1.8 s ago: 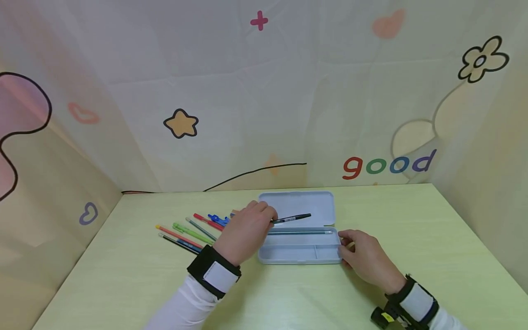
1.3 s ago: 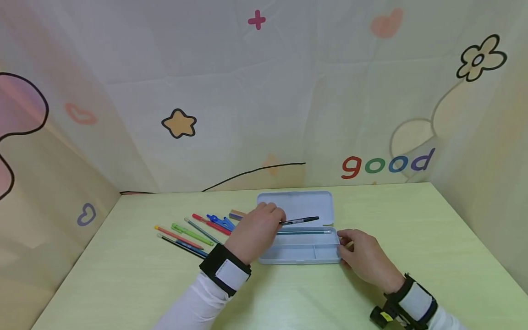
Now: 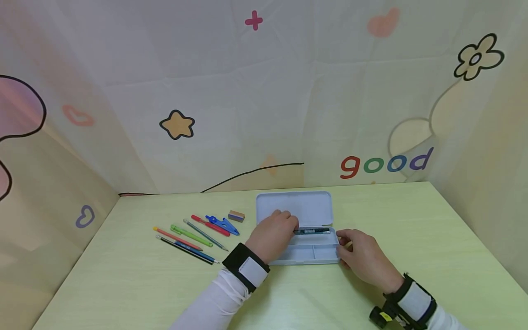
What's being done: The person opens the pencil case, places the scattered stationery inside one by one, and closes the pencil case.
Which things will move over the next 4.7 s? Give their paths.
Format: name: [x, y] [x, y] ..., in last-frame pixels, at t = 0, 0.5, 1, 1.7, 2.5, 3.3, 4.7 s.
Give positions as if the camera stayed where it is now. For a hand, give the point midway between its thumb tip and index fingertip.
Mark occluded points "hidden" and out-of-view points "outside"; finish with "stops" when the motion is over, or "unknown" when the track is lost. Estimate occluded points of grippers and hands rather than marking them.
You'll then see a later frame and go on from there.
left hand: [297, 229] [295, 229] [297, 229] [297, 227] [296, 228] [295, 226] [283, 224]

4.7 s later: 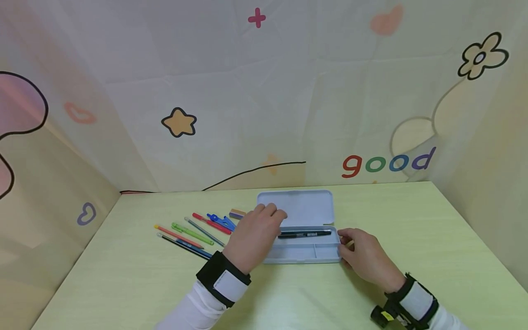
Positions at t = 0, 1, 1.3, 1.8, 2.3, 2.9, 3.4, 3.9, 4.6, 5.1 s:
left hand: [285, 223] [256, 223] [243, 223] [221, 225] [203, 231] [196, 242] [196, 244] stops

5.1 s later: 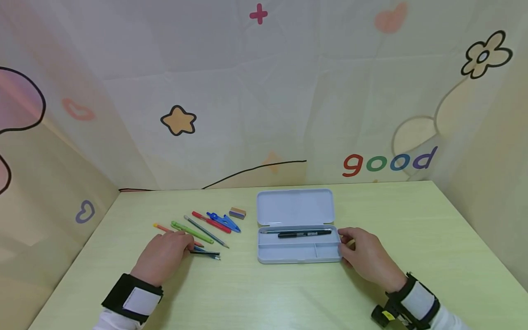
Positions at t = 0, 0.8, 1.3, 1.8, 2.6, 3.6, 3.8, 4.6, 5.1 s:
black pencil with eraser: [186, 250] [195, 246] [199, 242] [207, 238] [226, 231] [257, 226] [262, 225] [279, 225] [290, 227]
left hand: [199, 246] [207, 242] [211, 239] [218, 235] [237, 228] [263, 224] [267, 223] [284, 221] [295, 221]

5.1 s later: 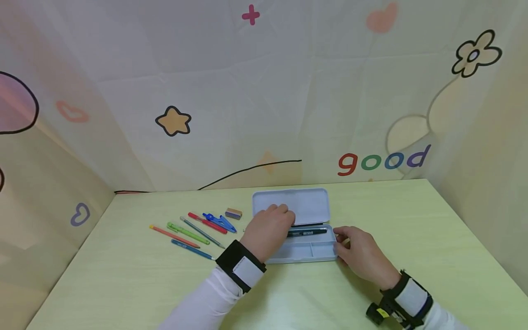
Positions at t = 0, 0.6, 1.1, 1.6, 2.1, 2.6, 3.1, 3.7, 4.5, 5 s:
black pencil with eraser: [285, 226] [293, 230] [295, 233] [295, 233] [295, 234] [294, 236] stops
left hand: [291, 221] [298, 224] [300, 225] [301, 227] [302, 227] [302, 228] [302, 229] [295, 227] [274, 225] [255, 226]

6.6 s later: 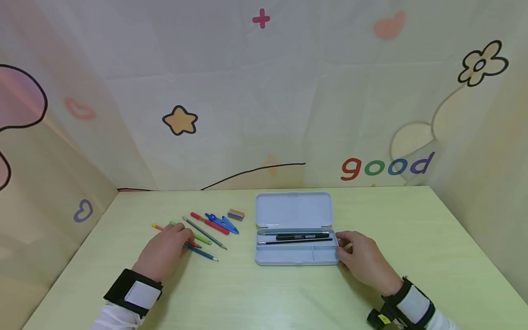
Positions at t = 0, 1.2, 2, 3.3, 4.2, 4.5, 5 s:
blue pencil: [196, 250] [197, 251] [198, 248] [212, 236] [229, 228] [236, 225] [250, 223]
left hand: [199, 242] [198, 246] [198, 243] [209, 237] [224, 227] [230, 227] [244, 221]

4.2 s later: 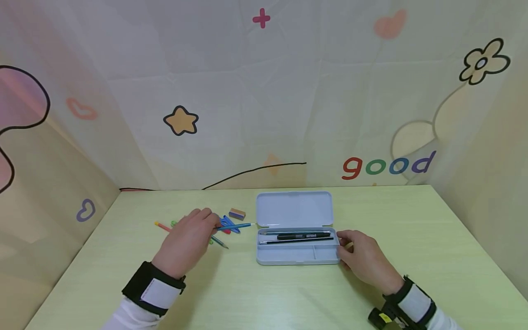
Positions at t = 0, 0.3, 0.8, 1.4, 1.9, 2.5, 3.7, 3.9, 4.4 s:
blue pencil: [229, 227] [237, 225] [250, 222] [267, 221] [282, 223] [295, 226] [307, 238] [307, 240] [306, 242]
left hand: [225, 226] [231, 226] [245, 221] [259, 221] [272, 222] [285, 223] [298, 233] stops

